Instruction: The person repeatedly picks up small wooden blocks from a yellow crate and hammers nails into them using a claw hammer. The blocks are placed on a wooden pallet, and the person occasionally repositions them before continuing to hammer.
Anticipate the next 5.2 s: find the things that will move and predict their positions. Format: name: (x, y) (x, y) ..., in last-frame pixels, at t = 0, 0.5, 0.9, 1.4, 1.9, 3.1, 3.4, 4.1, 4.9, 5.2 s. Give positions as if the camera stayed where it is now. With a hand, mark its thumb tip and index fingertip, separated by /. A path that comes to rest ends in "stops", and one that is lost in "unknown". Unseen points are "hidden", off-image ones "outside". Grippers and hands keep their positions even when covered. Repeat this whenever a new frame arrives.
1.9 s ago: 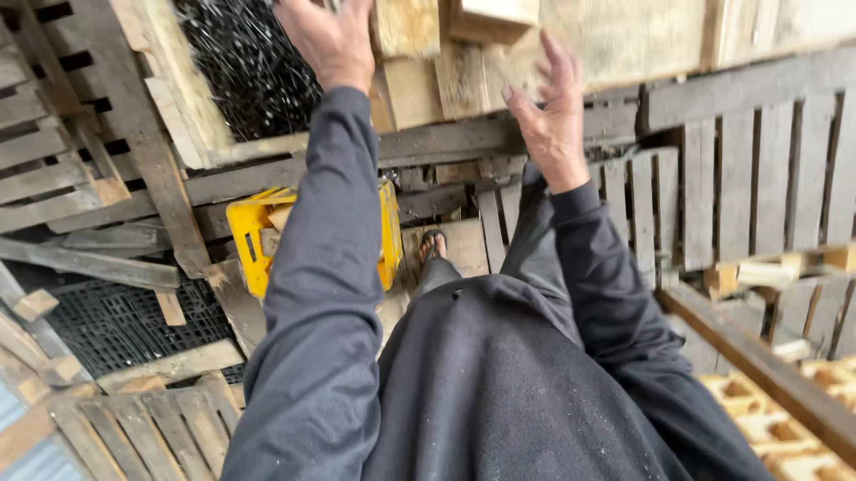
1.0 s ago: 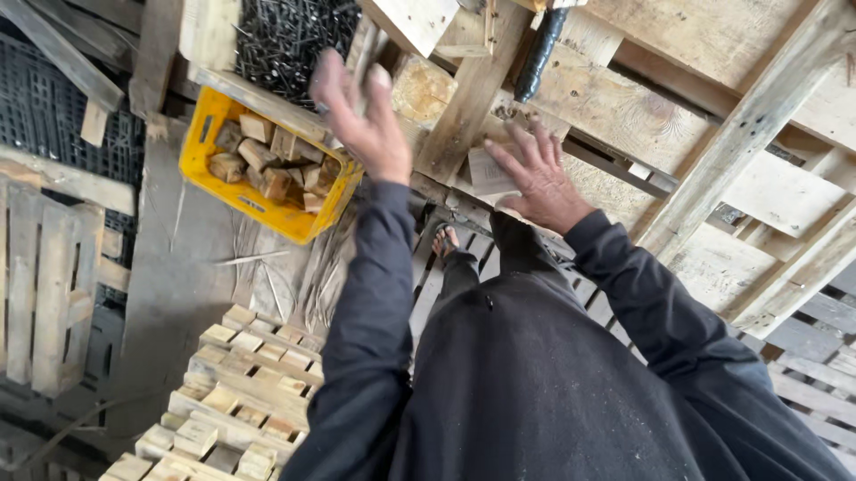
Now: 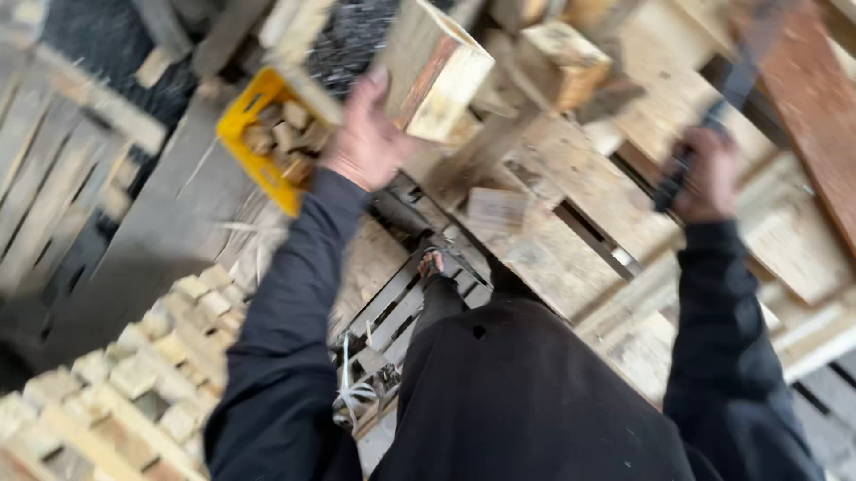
claw hammer: (725, 100) (620, 259) (680, 379) (576, 277) (581, 281) (605, 301) (596, 258) (529, 272) (520, 274) (520, 273)
pale wooden block: (435, 69) (451, 147) (531, 208) (554, 197) (552, 204) (663, 159) (663, 159) hidden hidden hidden
rough yellowish wooden block: (448, 130) (448, 130) (448, 130) (448, 130) (448, 130) (448, 130) (448, 130) (444, 176) (427, 174) (435, 185)
left hand: (372, 70)/(410, 53) (432, 187)/(426, 141) (530, 242)/(507, 178) (543, 242)/(528, 178) (547, 241)/(532, 178) (476, 189)/(480, 170) (469, 166)/(423, 109) (428, 154)/(467, 179) (419, 167)/(468, 182) (435, 184)/(478, 203)
right hand: (692, 131)/(690, 136) (590, 288)/(597, 290) (664, 424)/(627, 380) (594, 329)/(586, 332) (580, 319)/(575, 323) (587, 347)/(576, 353) (588, 287)/(577, 305) (529, 300)/(529, 311) (520, 293)/(521, 300) (518, 296)/(519, 304)

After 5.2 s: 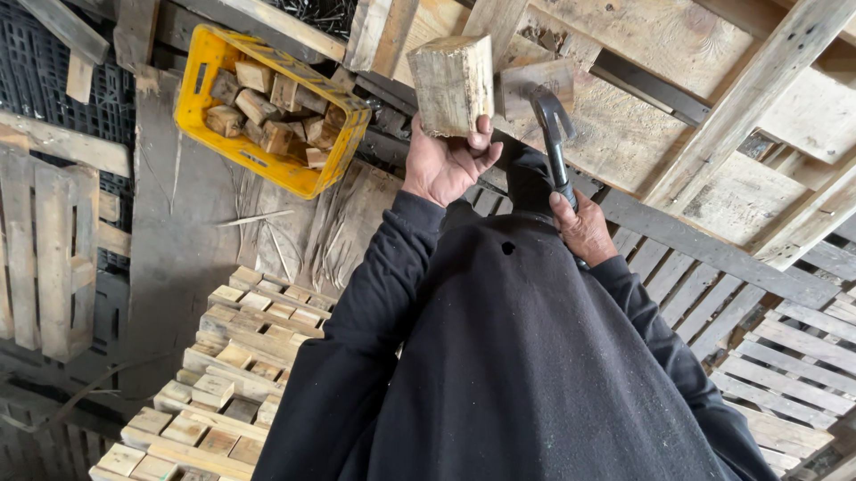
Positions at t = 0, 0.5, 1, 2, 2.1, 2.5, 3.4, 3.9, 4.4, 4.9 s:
claw hammer: (558, 163) (638, 137) (667, 88) (667, 88) (667, 88) (664, 96) (776, 249) outside (728, 194) (642, 167)
stamped wooden block: (532, 88) (532, 88) (521, 91) (546, 93) (550, 104) (544, 96) (552, 89) (559, 83) (546, 94) outside
rough yellowish wooden block: (451, 84) (474, 42) (457, 85) (504, 109) hidden hidden hidden hidden hidden hidden
left hand: (431, 100)/(485, 105) (425, 57)/(485, 81) (410, 104)/(465, 122) (517, 149)/(490, 69) (512, 141)/(472, 66) (530, 105)/(508, 64) (550, 128)/(515, 61) (561, 129)/(528, 61) (544, 139)/(513, 77) (607, 56)/(564, 2)
right hand: (551, 193)/(553, 202) (609, 183)/(625, 186) (537, 128)/(527, 62) (567, 131)/(560, 54) (564, 148)/(593, 59) (612, 144)/(661, 128) (701, 238)/(666, 215) (781, 329)/(742, 282) (672, 244)/(631, 239) (625, 211)/(604, 223)

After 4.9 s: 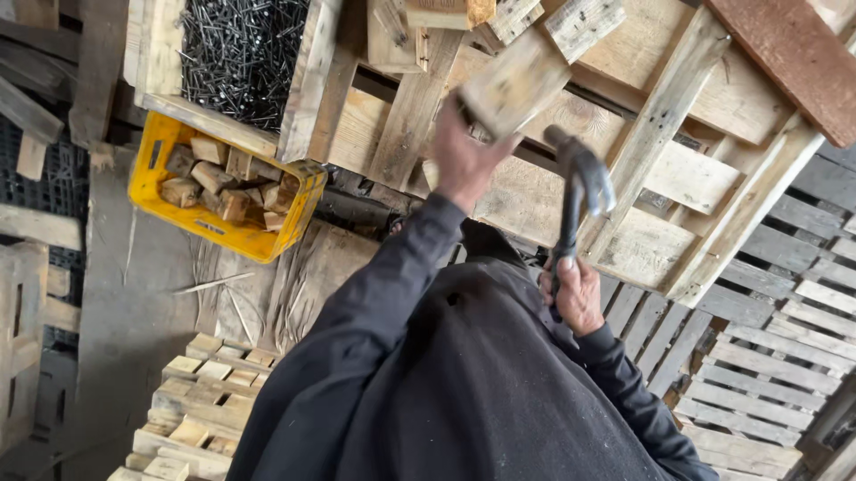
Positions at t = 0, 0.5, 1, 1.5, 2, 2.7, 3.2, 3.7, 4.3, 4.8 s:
claw hammer: (570, 216) (559, 217) (568, 202) (504, 217) (530, 231) (585, 208) (607, 198) (558, 218) (573, 218) (756, 373)
stamped wooden block: (512, 83) (512, 19) (512, 19) hidden hidden hidden hidden hidden hidden hidden
orange-stained wooden block: (448, 12) (448, 12) (441, 15) (422, 124) (467, 169) (480, 158) (483, 157) (480, 154) (485, 154) (503, 146)
left hand: (528, 123)/(486, 80) (467, 36)/(387, 24) outside (453, 139)/(388, 98) (479, 191)/(438, 121) (487, 190)/(454, 132) (491, 188)/(459, 133) (487, 184)/(455, 135) (487, 182)/(463, 137) (504, 175)/(472, 123)
right hand: (565, 255)/(550, 265) (556, 237)/(553, 256) (562, 228)/(554, 247) (513, 252)/(506, 268) (532, 267)/(526, 276) (578, 263)/(565, 269) (603, 254)/(581, 271) (565, 261)/(552, 278) (561, 261)/(553, 275) (707, 390)/(655, 315)

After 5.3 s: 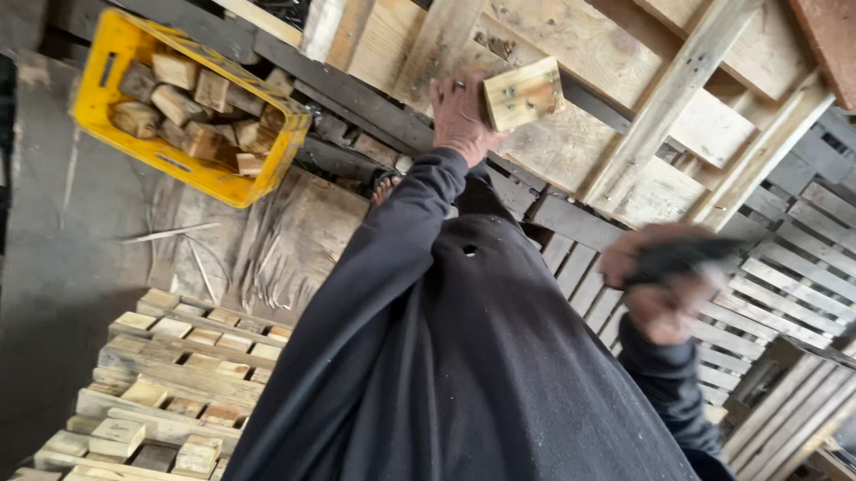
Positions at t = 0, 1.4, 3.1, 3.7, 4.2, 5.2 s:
claw hammer: (689, 254) (559, 180) (549, 181) (516, 218) (513, 199) (545, 185)
orange-stained wooden block: (523, 94) (524, 91) outside (493, 59) (485, 47) (512, 81)
left hand: (514, 134)/(482, 77) (510, 134)/(481, 78) (434, 30)/outside (492, 71)/(498, 24) (495, 70)/(466, 17) (523, 70)/(500, 31)
right hand: (673, 284)/(632, 253) (572, 216)/(559, 237) (544, 207)/(535, 226) (493, 249)/(479, 260) (491, 238)/(482, 247) (529, 229)/(524, 237)

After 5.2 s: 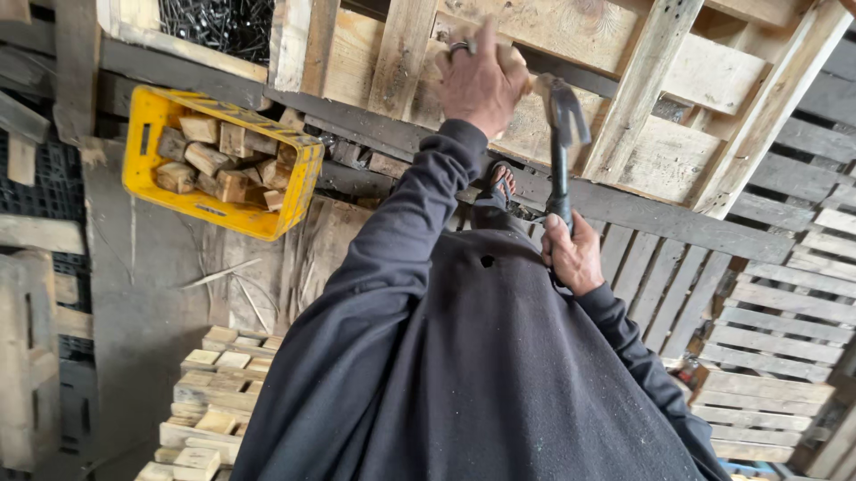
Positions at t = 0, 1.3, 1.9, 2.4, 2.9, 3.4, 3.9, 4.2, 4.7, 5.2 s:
claw hammer: (559, 167) (519, 186) (517, 177) (520, 171) (640, 250) (529, 184) (545, 186) (733, 231) (665, 133) (545, 134)
orange-stained wooden block: (506, 69) (462, 102) (461, 95) (462, 85) (460, 88) (462, 80) (447, 88) (470, 81) (478, 90) (479, 85)
left hand: (514, 56)/(485, 23) (470, 51)/(460, 31) (473, 36)/(467, 17) (460, 24)/(451, 22) (463, 26)/(449, 29) (482, 81)/outside (456, 126)/(424, 50) (463, 125)/(435, 55) (464, 123)/(441, 68) (461, 118)/(433, 69)
right hand: (550, 215)/(547, 224) (506, 219)/(502, 233) (504, 206)/(500, 223) (510, 220)/(498, 222) (531, 236)/(518, 232) (513, 220)/(508, 240) (531, 228)/(530, 244) (678, 269)/(649, 226) (652, 180)/(622, 191) (555, 186)/(556, 193)

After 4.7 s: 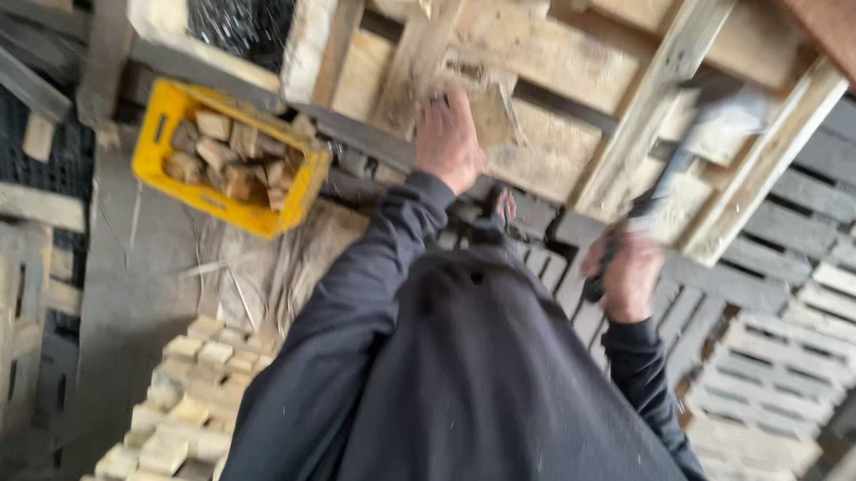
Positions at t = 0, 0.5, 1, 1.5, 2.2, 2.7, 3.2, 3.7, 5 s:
claw hammer: (665, 176) (548, 165) (555, 183) outside (842, 252) outside (743, 122) (596, 151) (545, 152)
orange-stained wooden block: (487, 116) (488, 112) (498, 114) (499, 107) (506, 105) (497, 99) (474, 103) (452, 118) (450, 114)
left hand: (471, 146)/(453, 92) (468, 141)/(445, 92) (481, 144)/(464, 102) (475, 128)/(461, 90) (477, 132)/(465, 93) (468, 126)/(453, 85) (466, 135)/(440, 87) (453, 158)/(410, 101) (446, 149)/(409, 98)
right hand: (648, 220)/(619, 228) (553, 216)/(554, 223) (577, 224)/(574, 230) (836, 263)/(806, 228) (660, 238)/(660, 215) (855, 308)/outside (691, 204)/(644, 199) (579, 181)/(572, 205) (566, 192)/(564, 214)

